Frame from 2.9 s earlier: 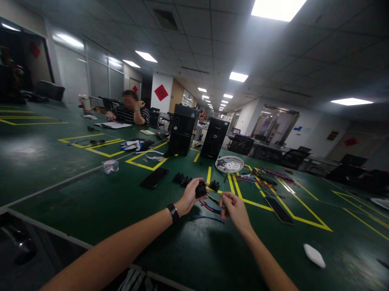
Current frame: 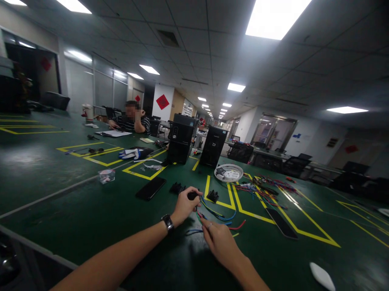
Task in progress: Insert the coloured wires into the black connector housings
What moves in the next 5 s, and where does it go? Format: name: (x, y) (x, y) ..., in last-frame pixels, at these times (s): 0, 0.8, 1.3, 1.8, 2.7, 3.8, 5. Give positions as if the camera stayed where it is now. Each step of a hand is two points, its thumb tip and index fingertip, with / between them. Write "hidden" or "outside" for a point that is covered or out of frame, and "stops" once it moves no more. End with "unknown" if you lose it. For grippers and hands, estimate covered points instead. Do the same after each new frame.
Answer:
black connector housing: (193, 195) (195, 192) (191, 188) (163, 177) (195, 205) hidden (221, 201)
black connector housing: (176, 188) (176, 188) (176, 188) (176, 188) (176, 188) hidden (192, 191)
black connector housing: (213, 196) (213, 196) (213, 196) (213, 196) (213, 196) (214, 197) (231, 205)
blue wire: (226, 219) (226, 219) (226, 219) (226, 219) (226, 219) (226, 219) (210, 223)
red wire: (237, 227) (205, 219) (237, 228) (239, 228) (247, 234) stops
left hand: (201, 197)/(200, 194) (188, 182)/(193, 181) (185, 179)/(186, 172) (160, 172)/(160, 169) (192, 189)/(195, 190) (196, 195)/(199, 186) (196, 194)/(197, 183)
right hand: (205, 228)/(197, 219) (210, 216)/(204, 213) (208, 213)/(201, 212) (206, 219)/(202, 220) (208, 228)/(208, 205) (216, 200)/(212, 191) (206, 228)/(202, 218)

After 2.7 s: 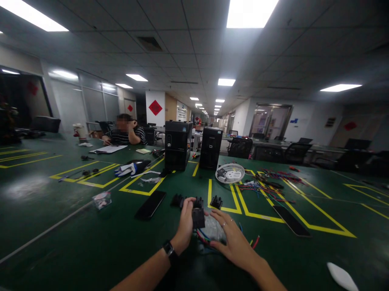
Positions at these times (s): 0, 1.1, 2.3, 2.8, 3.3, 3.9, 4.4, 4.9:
black connector housing: (198, 217) hidden (225, 206) stops
black connector housing: (177, 200) hidden (193, 200) (187, 198) (196, 211) (205, 220) stops
black connector housing: (216, 202) (217, 203) (236, 209) stops
blue wire: (203, 253) (203, 253) hidden hidden (212, 245) (249, 252) (249, 245) (249, 244)
blue wire: (234, 227) (234, 227) (215, 235) (216, 238) stops
left hand: (191, 202)/(196, 201) (199, 204)/(200, 193) (197, 204)/(197, 191) (195, 204)/(191, 194) (202, 214)/(196, 201) (201, 211)/(206, 206) (205, 214)/(210, 209) (207, 217)/(211, 210)
right hand: (213, 243)/(210, 217) (220, 206)/(215, 197) (212, 242)/(206, 231) (221, 225)/(216, 221) (211, 232)/(210, 243) (208, 229)/(207, 241) stops

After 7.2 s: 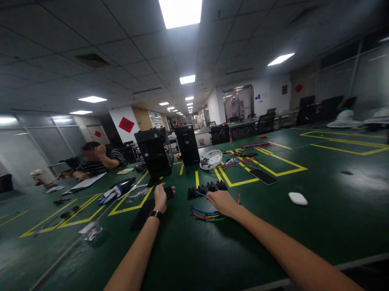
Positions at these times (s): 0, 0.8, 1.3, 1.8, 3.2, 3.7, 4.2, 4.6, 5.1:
black connector housing: (168, 192) hidden hidden hidden hidden (181, 194) stops
black connector housing: (192, 193) (191, 189) (175, 198) (180, 200) (182, 199) (180, 198) (179, 182) (191, 186) hidden
blue wire: (205, 213) (199, 211) (198, 198) (189, 202) (191, 212) (187, 208) (204, 197) (225, 195) (225, 195)
left hand: (162, 182)/(165, 181) (195, 194)/(193, 184) (184, 202)/(174, 192) (191, 204)/(178, 186) (185, 200)/(181, 188) (178, 191)/(180, 189) (174, 172)/(176, 172) (189, 176)/(191, 177) (206, 189)/(203, 183)
right hand: (208, 199)/(209, 200) (203, 210)/(204, 209) (203, 200)/(201, 199) (199, 204)/(192, 200) (197, 213)/(191, 213) (195, 213)/(188, 212) (209, 196)/(207, 196) (202, 221)/(202, 212) (205, 211)/(203, 210)

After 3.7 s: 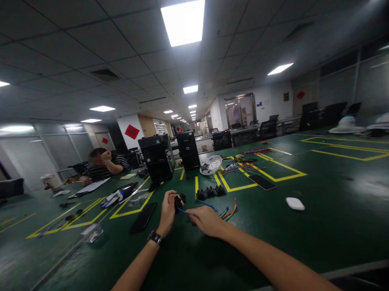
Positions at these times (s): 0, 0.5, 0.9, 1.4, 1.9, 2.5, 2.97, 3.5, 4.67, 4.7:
black connector housing: (177, 202) (177, 188) (190, 192) hidden hidden hidden (186, 196) stops
black connector housing: (201, 195) (201, 195) (201, 195) (202, 193) (193, 201) (197, 204) (194, 206) (194, 206) (184, 198) (186, 195)
blue wire: (183, 211) (201, 202) (221, 201) (221, 201) hidden hidden hidden hidden hidden hidden
yellow wire: hidden hidden hidden hidden (201, 196) (202, 197) (198, 198) (199, 197) (193, 199) (194, 199)
left hand: (175, 195)/(177, 193) (173, 177)/(175, 178) (188, 182)/(190, 183) (204, 195)/(201, 189) (201, 201)/(192, 192) (195, 207)/(186, 192) (191, 204)/(193, 195) (193, 205)/(193, 195) (179, 192)/(182, 189) (178, 190)/(182, 187)
right hand: (190, 217)/(184, 216) (206, 202)/(204, 202) (198, 226)/(199, 218) (201, 216)/(199, 215) (202, 199)/(198, 195) (204, 198)/(200, 196) (199, 204)/(197, 201) (199, 203)/(198, 203) (194, 202)/(193, 207) (194, 200)/(193, 204)

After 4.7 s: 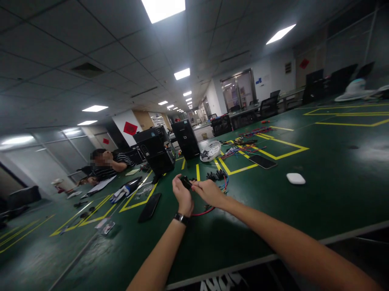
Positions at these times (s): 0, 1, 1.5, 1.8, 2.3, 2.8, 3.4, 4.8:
black connector housing: (211, 176) (211, 176) (211, 176) (211, 175) (188, 187) (190, 188) (193, 189) (188, 189)
black connector housing: (186, 183) (199, 180) (203, 180) (202, 179) stops
yellow wire: (194, 185) (201, 181) hidden hidden hidden hidden hidden hidden
green wire: hidden (213, 203) (208, 205) (210, 206) (202, 188) (198, 189) stops
right hand: (194, 186)/(194, 190) (206, 193)/(203, 189) (209, 205)/(210, 204) (210, 205)/(211, 205) (204, 184)/(203, 185) (197, 191)/(196, 189) (199, 192)/(197, 192) (196, 194)/(194, 192)

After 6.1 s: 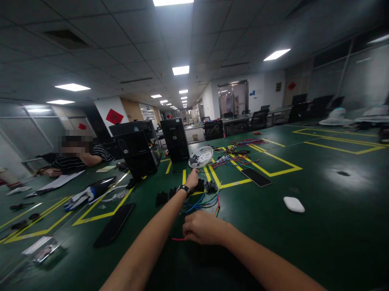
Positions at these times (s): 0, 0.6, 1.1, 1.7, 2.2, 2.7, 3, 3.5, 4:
black connector housing: (199, 185) hidden hidden (183, 191) stops
black connector housing: (211, 187) (211, 186) (171, 202) (182, 210) (182, 210) (181, 212) (180, 212) (176, 216) (155, 194)
left hand: (199, 174)/(200, 172) (213, 192)/(212, 182) (181, 208)/(170, 196) (185, 220)/(180, 197) (185, 217)/(177, 198) (184, 219)/(174, 197) (182, 215)/(178, 200) (179, 216)/(179, 206) (152, 188)/(155, 184)
right hand: (187, 239)/(186, 237) (201, 227)/(196, 228) (192, 209)/(192, 211) (185, 210)/(184, 209) (186, 210)/(185, 211) (186, 214)/(182, 216) (185, 210)/(183, 212) (182, 214)/(180, 218) (184, 211)/(182, 214)

